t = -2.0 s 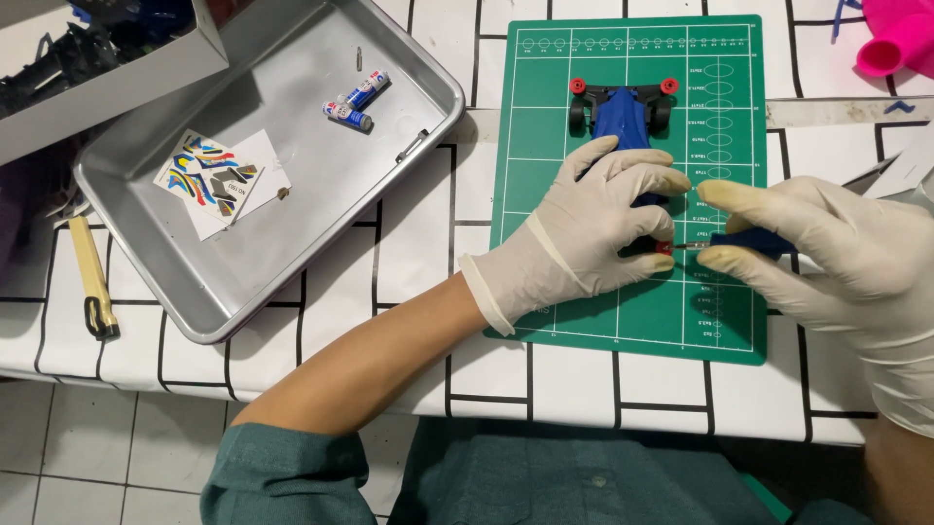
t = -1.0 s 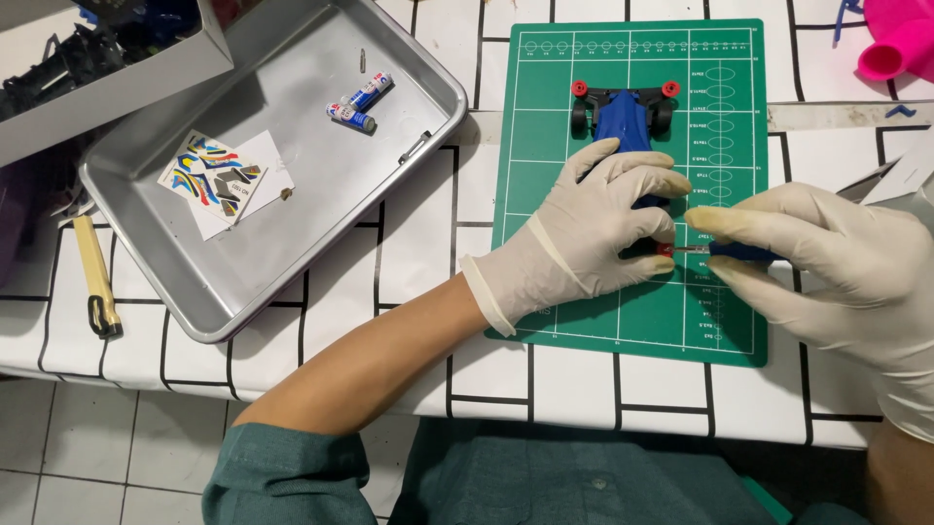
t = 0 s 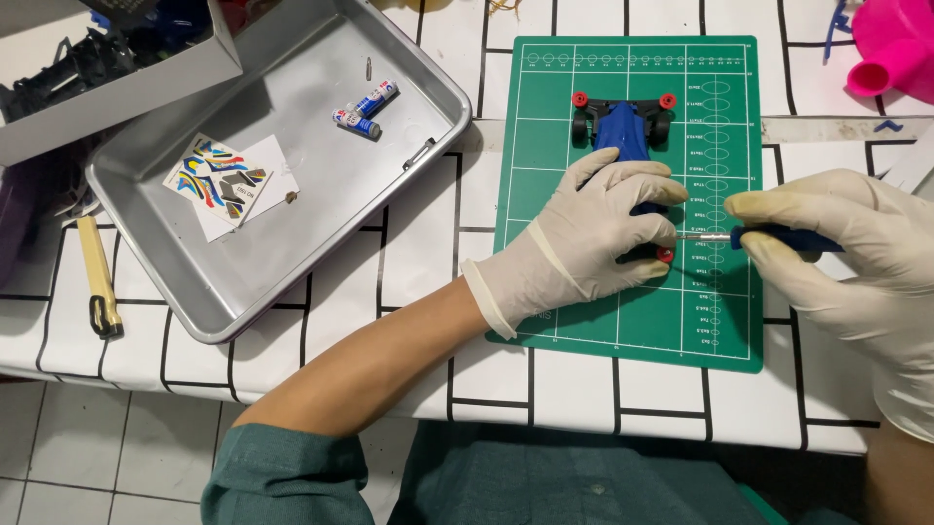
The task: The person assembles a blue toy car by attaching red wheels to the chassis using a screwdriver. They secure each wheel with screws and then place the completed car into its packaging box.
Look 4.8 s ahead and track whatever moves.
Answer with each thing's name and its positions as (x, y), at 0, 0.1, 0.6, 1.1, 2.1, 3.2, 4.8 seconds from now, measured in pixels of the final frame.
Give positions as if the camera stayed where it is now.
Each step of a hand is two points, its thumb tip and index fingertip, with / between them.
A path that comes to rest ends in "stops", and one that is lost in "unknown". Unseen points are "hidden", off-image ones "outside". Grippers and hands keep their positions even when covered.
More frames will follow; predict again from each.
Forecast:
blue-handled screwdriver: (759, 236) (761, 235) (781, 227) (815, 188) (803, 176) (801, 184) (749, 136)
colorful sticker sheet: (217, 179) (217, 179) (217, 179) (217, 179) (209, 181) (282, 114) (286, 108)
white paper card: (248, 190) (248, 190) (248, 190) (248, 190) (248, 190) (288, 148) (303, 142)
left hand: (667, 270)/(663, 248) (665, 270)/(665, 247) (661, 272)/(671, 235) (649, 213)/(638, 211) (230, 234)/(226, 218) (244, 144)/(245, 132) (548, 159)/(553, 140)
right hand: (747, 236)/(741, 200) (752, 231)/(745, 199) (780, 221)/(772, 192) (822, 195)/(810, 161) (802, 177)/(796, 163) (796, 180)/(791, 170) (752, 134)/(746, 116)

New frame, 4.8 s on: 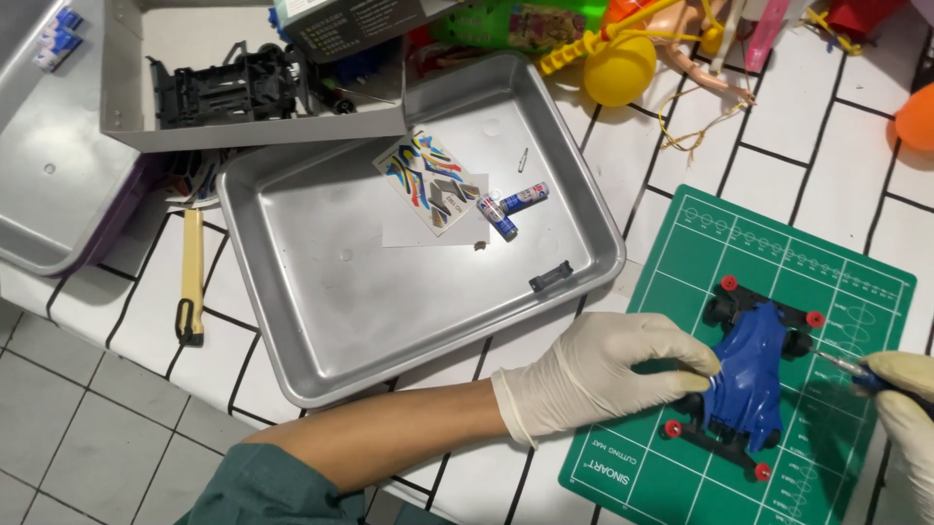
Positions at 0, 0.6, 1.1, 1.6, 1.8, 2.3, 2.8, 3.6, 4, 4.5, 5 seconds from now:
blue toy car: (749, 373) (749, 373) (749, 373) (749, 373) (749, 373) (749, 373) (749, 373) (749, 373) (744, 376) (721, 374) (714, 374)
blue-handled screwdriver: (876, 381) (786, 407) (793, 407) (793, 409) (792, 409) (794, 410) (804, 423) (811, 423) outside outside outside
left hand: (706, 386)/(718, 371) (721, 386)/(733, 354) (727, 393)/(739, 357) (729, 394)/(739, 355) (730, 395)/(739, 355) (730, 393)/(738, 357) (747, 405)/(754, 373) (739, 404)/(750, 364) (774, 375)/(783, 323) (791, 330)/(819, 259) (790, 357)/(801, 314)
right hand: (881, 384)/(877, 356) (784, 420)/(798, 398) (788, 420)/(802, 397) (791, 420)/(804, 400) (791, 420)/(803, 403) (791, 421)/(804, 401) (802, 434)/(803, 405) (798, 432)/(821, 405) (908, 388)/outside outside outside

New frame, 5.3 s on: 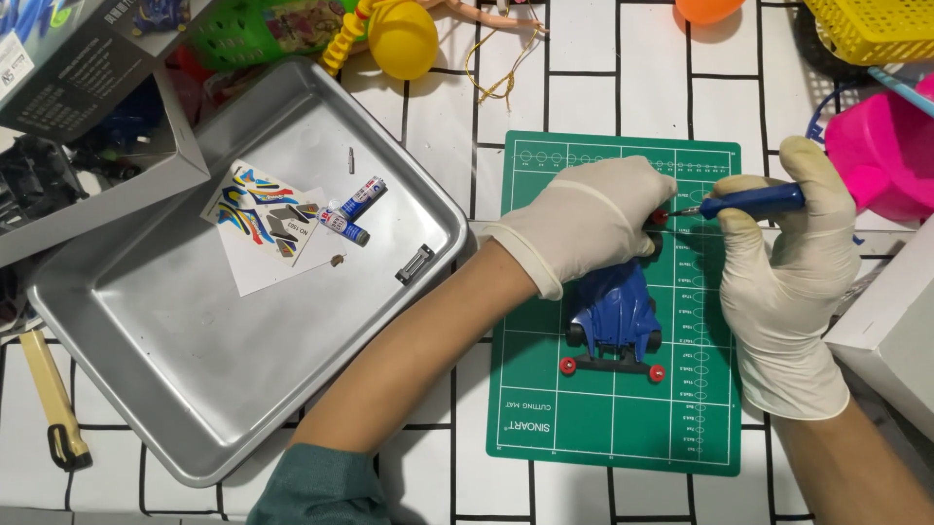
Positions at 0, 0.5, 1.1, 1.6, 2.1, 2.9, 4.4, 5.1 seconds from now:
blue-handled screwdriver: (738, 203) (733, 204) (718, 204) (709, 208) (706, 215) (702, 218) stops
right hand: (728, 200)/(793, 150) (726, 203)/(787, 152) (728, 205)/(768, 147) (742, 203)/(750, 159) (729, 207)/(743, 184) (729, 214)/(738, 183) (723, 219)/(733, 181) (724, 218)/(736, 176)

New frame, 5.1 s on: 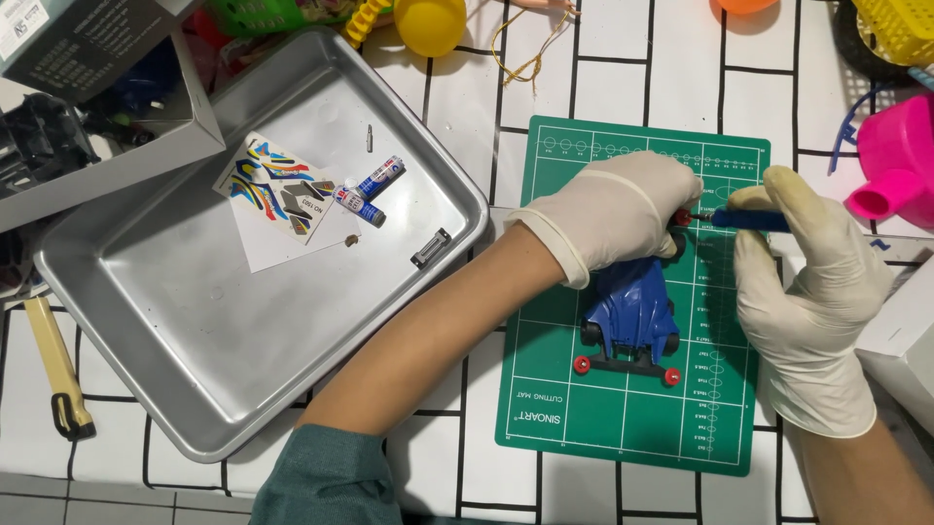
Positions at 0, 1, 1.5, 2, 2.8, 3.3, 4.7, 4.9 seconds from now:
blue-handled screwdriver: (741, 219) (761, 208) (653, 139) (293, 186) (262, 248) stops
small black plastic clip: (430, 248) (430, 248) (430, 248) (430, 248) (426, 230) (423, 220) hidden hidden
gray cardboard box base: (908, 335) (908, 335) (908, 335) (908, 335) (908, 335) outside (501, 214) (471, 201)
left hand: (667, 252)/(663, 226) (718, 222)/(726, 202) (631, 143)/(617, 137) (295, 198)/(273, 190) (419, 246)/(424, 209) (424, 235)/(442, 225) (341, 328)/(368, 239) (324, 320)/(343, 229)
right hand: (759, 216)/(780, 171) (782, 215)/(799, 190) (745, 241)/(773, 196) (680, 290)/(686, 255) (696, 296)/(701, 262) (902, 403)/outside (651, 419)/(697, 284) (610, 413)/(613, 253)

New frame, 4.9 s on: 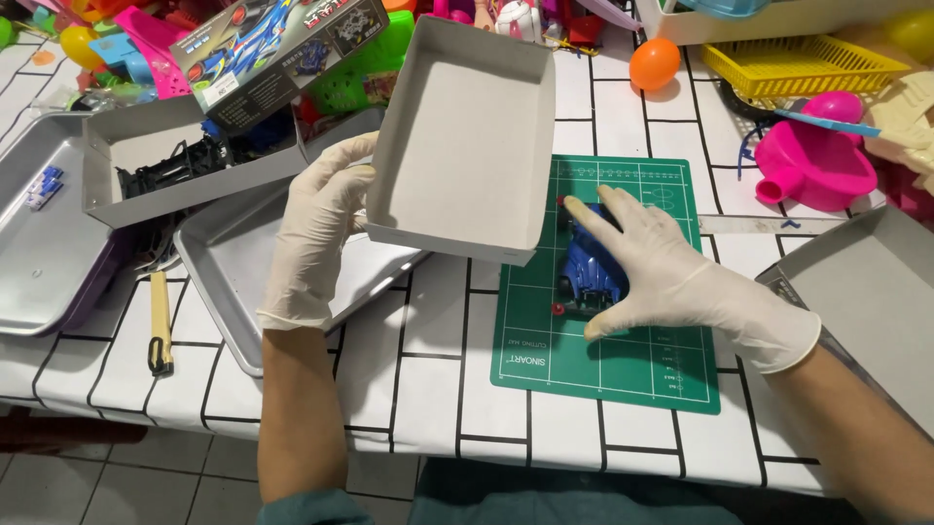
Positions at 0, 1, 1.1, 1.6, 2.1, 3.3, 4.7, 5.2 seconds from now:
blue toy car: (593, 260) (675, 269) (701, 267) (670, 242) (603, 230) (601, 226) (590, 235) (576, 241)
colorful sticker sheet: (337, 199) (337, 199) (337, 199) (337, 199) (337, 199) (337, 199) (342, 204) (301, 164)
gray cardboard box base: (464, 139) (530, 184) (541, 195) (599, 239) (616, 239) stops
left hand: (377, 177)/(391, 143) (455, 210)/(461, 166) (470, 220)/(474, 174) (534, 267)/(531, 233) (444, 227)/(451, 218) (567, 211)/(574, 210) (318, 212)/(307, 202) (257, 155)/(260, 144)
right hand: (589, 343)/(569, 202) (661, 350)/(639, 203) (690, 351)/(669, 203) (662, 332)/(625, 180) (601, 307)/(557, 175) (588, 302)/(568, 172) (588, 308)/(560, 183) (576, 313)/(548, 192)

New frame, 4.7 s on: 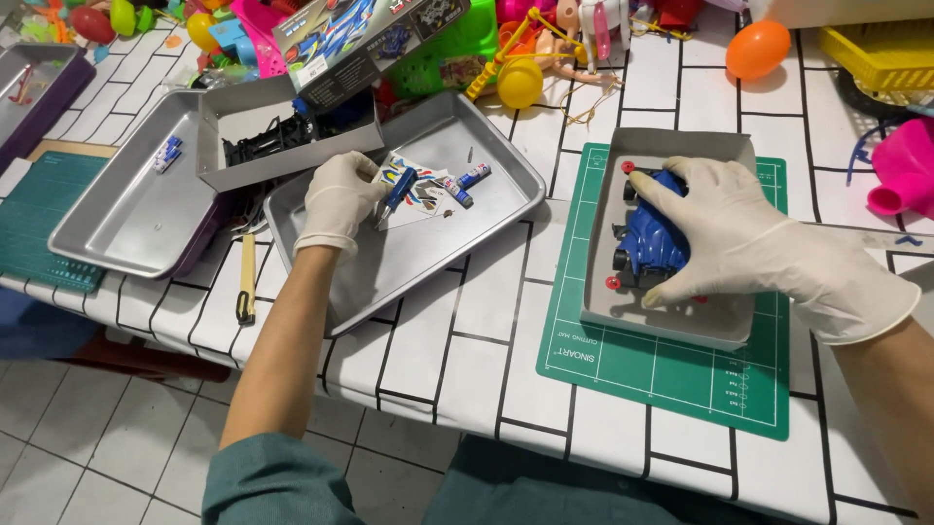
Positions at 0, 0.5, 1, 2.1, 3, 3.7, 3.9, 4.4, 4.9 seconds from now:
blue toy car: (657, 232) (640, 237) (638, 238) (672, 240) (672, 240) (672, 240) (672, 240) hidden hidden
colorful sticker sheet: (410, 184) (375, 142) (520, 158) (705, 250) (728, 249) hidden hidden hidden hidden
printed toy car box lid: outside outside outside outside outside (933, 147) (772, 153) (695, 198) (694, 204)
left hand: (388, 190)/(378, 180) (338, 132)/(342, 123) (492, 123)/(486, 108) (699, 200)/(708, 187) (720, 167)/(724, 155) (694, 106)/(698, 18) (638, 131)/(626, 82) (608, 158)/(595, 123) (616, 169)/(600, 137)
right hand: (646, 308)/(630, 175) (632, 312)/(616, 185) (624, 315)/(611, 192) (747, 190)/(737, 178) outside outside (891, 147)/(869, 95) (778, 226)/(785, 167) (773, 223)/(777, 177)

